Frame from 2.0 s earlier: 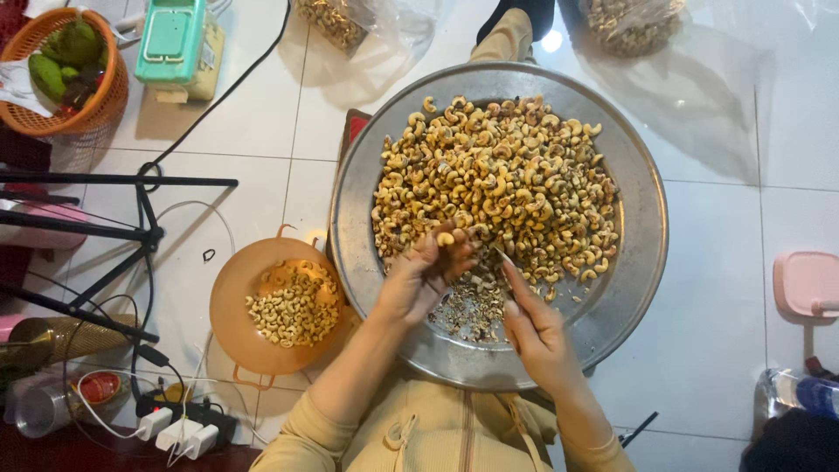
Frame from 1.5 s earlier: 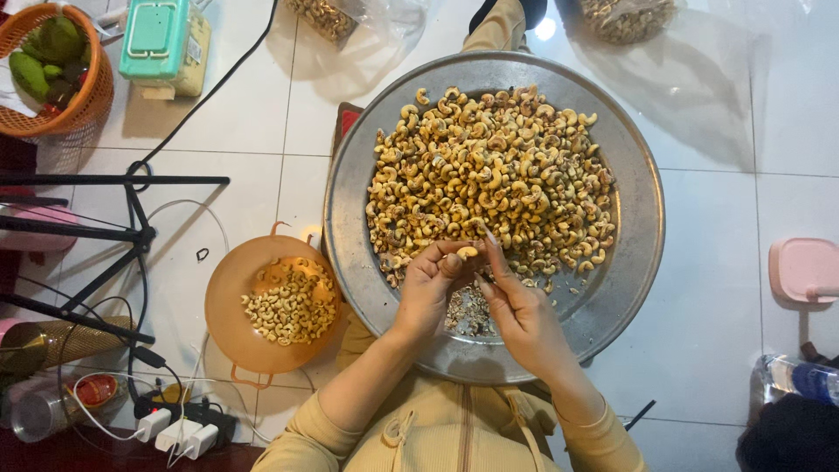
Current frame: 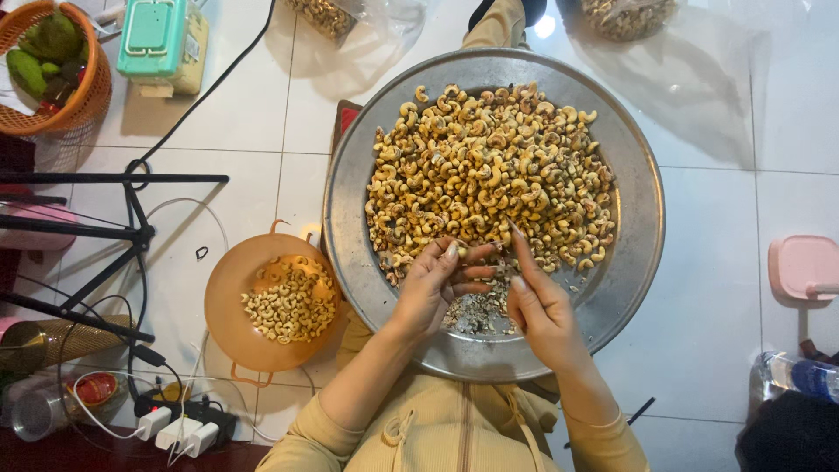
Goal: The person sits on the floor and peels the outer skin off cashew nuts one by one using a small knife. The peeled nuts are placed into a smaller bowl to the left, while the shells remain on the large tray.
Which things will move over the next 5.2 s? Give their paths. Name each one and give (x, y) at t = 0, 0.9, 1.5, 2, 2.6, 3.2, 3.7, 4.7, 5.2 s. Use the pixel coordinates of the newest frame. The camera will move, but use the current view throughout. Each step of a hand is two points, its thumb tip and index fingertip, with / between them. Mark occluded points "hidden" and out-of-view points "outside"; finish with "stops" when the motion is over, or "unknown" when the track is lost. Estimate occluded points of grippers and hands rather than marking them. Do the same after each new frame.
small knife: (513, 233) (487, 256) (488, 261) (470, 255) (473, 258) (472, 258) (472, 256) stops
cashew nut: hidden hidden (422, 217) (457, 264) (465, 267) (467, 272) (469, 273) (466, 267) (463, 257)
left hand: (455, 249)/(461, 246) (436, 205)/(434, 194) (409, 211)/(421, 206) (460, 273)/(452, 221) (465, 274)/(435, 203) (464, 275)/(430, 202) (467, 276)/(438, 202) (469, 274)/(438, 214) (463, 266)/(448, 221)
right hand: (519, 282)/(515, 236) (504, 298)/(490, 261) (503, 300)/(493, 258) (486, 294)/(472, 252) (496, 296)/(476, 258) (498, 293)/(473, 258) (494, 297)/(473, 254) (498, 286)/(477, 256) (489, 296)/(475, 253)

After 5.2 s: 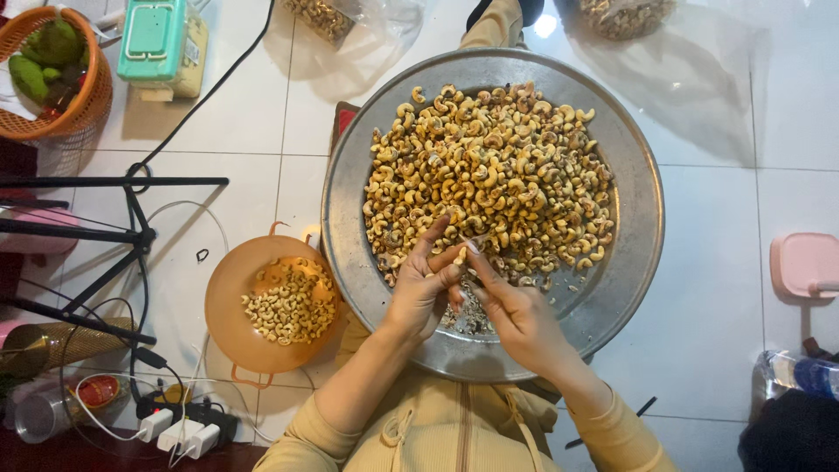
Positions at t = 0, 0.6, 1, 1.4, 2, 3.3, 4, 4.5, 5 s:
left hand: (460, 266)/(445, 221) (463, 269)/(450, 226) (464, 268)/(450, 227) (463, 267)/(445, 230) (455, 265)/(439, 235) (455, 261)/(456, 250) (453, 261)/(441, 231) (446, 255)/(461, 255) (450, 265)/(457, 251)

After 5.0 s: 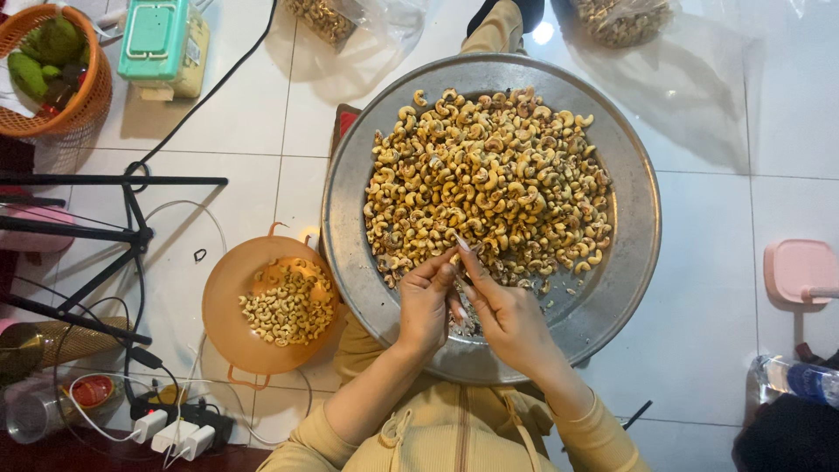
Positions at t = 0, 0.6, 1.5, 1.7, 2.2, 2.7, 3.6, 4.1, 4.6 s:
small knife: (460, 246) (457, 249) (490, 254) (491, 257) (467, 253) (459, 248) (464, 246) (478, 247) (459, 257)
cashew nut: hidden hidden hidden (409, 222) (451, 253) (454, 258) (460, 264) (428, 244) (453, 262)
left hand: (450, 266)/(457, 252) (453, 266)/(453, 253) (399, 223)/(412, 211) (412, 227)/(410, 218) (444, 257)/(458, 244) (449, 259)/(458, 247) (459, 268)/(460, 270) (425, 237)/(447, 239) (443, 256)/(460, 258)
right hand: (475, 291)/(459, 247) (472, 290)/(456, 250) (502, 288)/(490, 252) (503, 292)/(489, 255) (485, 295)/(468, 254) (473, 289)/(458, 244) (483, 291)/(468, 247) (475, 294)/(474, 244) (478, 293)/(461, 253)

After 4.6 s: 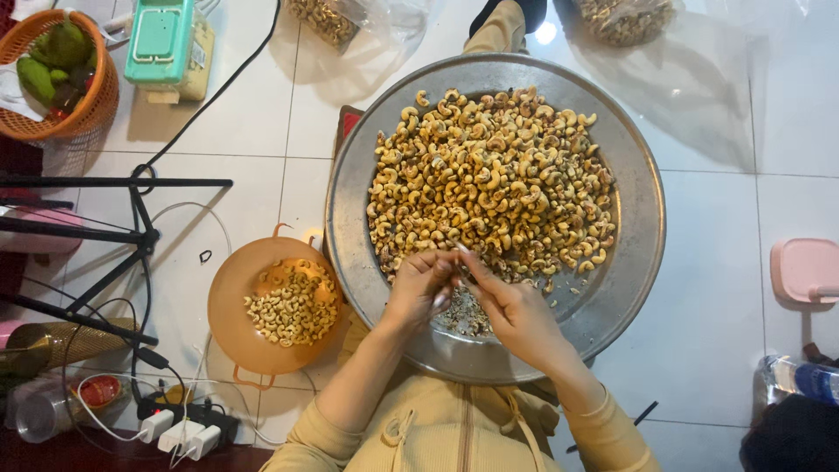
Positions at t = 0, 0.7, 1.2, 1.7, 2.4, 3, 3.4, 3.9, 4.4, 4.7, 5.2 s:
cashew nut: (456, 261) (464, 261) (467, 271) (468, 274) (466, 272) (465, 273) (464, 272) stops
left hand: (446, 255)/(462, 257) (468, 268)/(476, 256) (476, 276)/(474, 278) (472, 272)/(476, 277) (463, 276)/(481, 276) (461, 277)/(467, 301) (471, 276)/(481, 263) (460, 265)/(473, 301) (466, 264)/(471, 285) (469, 258)/(474, 291) (465, 264)/(467, 294)
right hand: (481, 292)/(464, 252) (492, 292)/(474, 252) (495, 298)/(471, 257) (491, 293)/(473, 256) (491, 298)/(471, 252) (495, 302)/(472, 259) (491, 291)/(473, 251) (492, 286)/(470, 248) (489, 296)/(472, 253) (492, 289)/(472, 250) (496, 288)/(476, 250)

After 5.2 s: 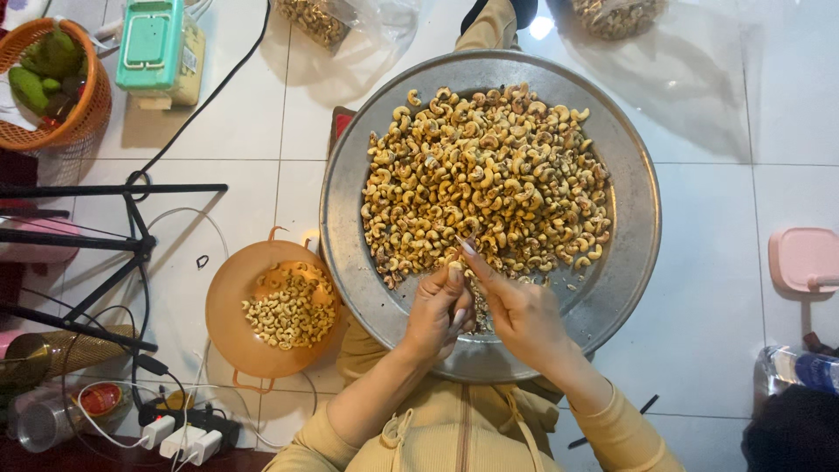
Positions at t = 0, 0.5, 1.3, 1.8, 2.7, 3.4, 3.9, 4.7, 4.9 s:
small knife: (463, 249) (464, 256) (566, 266) (488, 266) (473, 254) (481, 253) (475, 251) (470, 256) (469, 258)
cashew nut: (455, 266) (461, 269) (473, 274) (480, 277) (470, 268) (473, 270) (471, 271) stops
left hand: (457, 264)/(461, 294) (462, 268)/(474, 262) (525, 292)/(521, 279) (489, 290)/(486, 263) (475, 278)/(480, 260) (477, 277)/(487, 270) (470, 278)/(479, 271) stops
right hand: (490, 287)/(468, 250) (495, 290)/(471, 257) (573, 287)/(561, 259) (507, 310)/(492, 271) (491, 300)/(476, 257) (494, 295)/(482, 251) (493, 296)/(479, 255) (490, 302)/(471, 258) (493, 291)/(474, 253)

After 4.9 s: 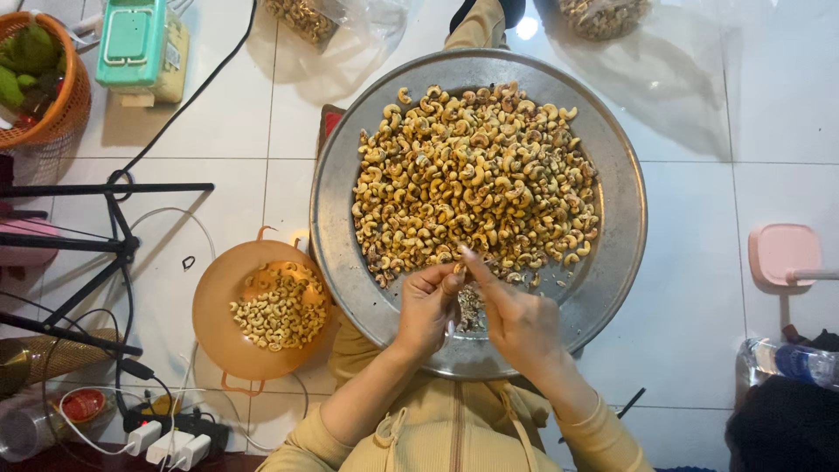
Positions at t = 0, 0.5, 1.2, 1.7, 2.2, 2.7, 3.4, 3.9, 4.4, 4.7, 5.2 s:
small knife: (463, 256) (462, 260) (458, 257) (457, 254) (458, 261) (460, 263) (491, 255) (477, 265) (456, 255) (458, 251) (446, 251)
cashew nut: hidden hidden hidden hidden hidden hidden hidden (406, 238) (434, 258) (437, 257) (448, 270)
left hand: (461, 271)/(470, 272) (467, 274)/(469, 286) (456, 275)/(459, 284) (460, 275)/(463, 286) (459, 275)/(462, 286) (462, 275)/(466, 281) (368, 248)/(365, 242) (410, 232)/(406, 229) (434, 262)/(442, 250) (432, 264)/(447, 250) (448, 274)/(458, 259)
right hand: (487, 288)/(467, 251) (486, 301)/(463, 260) (478, 299)/(460, 259) (483, 299)/(461, 262) (482, 298)/(460, 266) (478, 294)/(459, 262) (510, 287)/(496, 253) (499, 296)/(482, 261) (480, 296)/(459, 256) (480, 295)/(461, 256) (470, 300)/(448, 255)

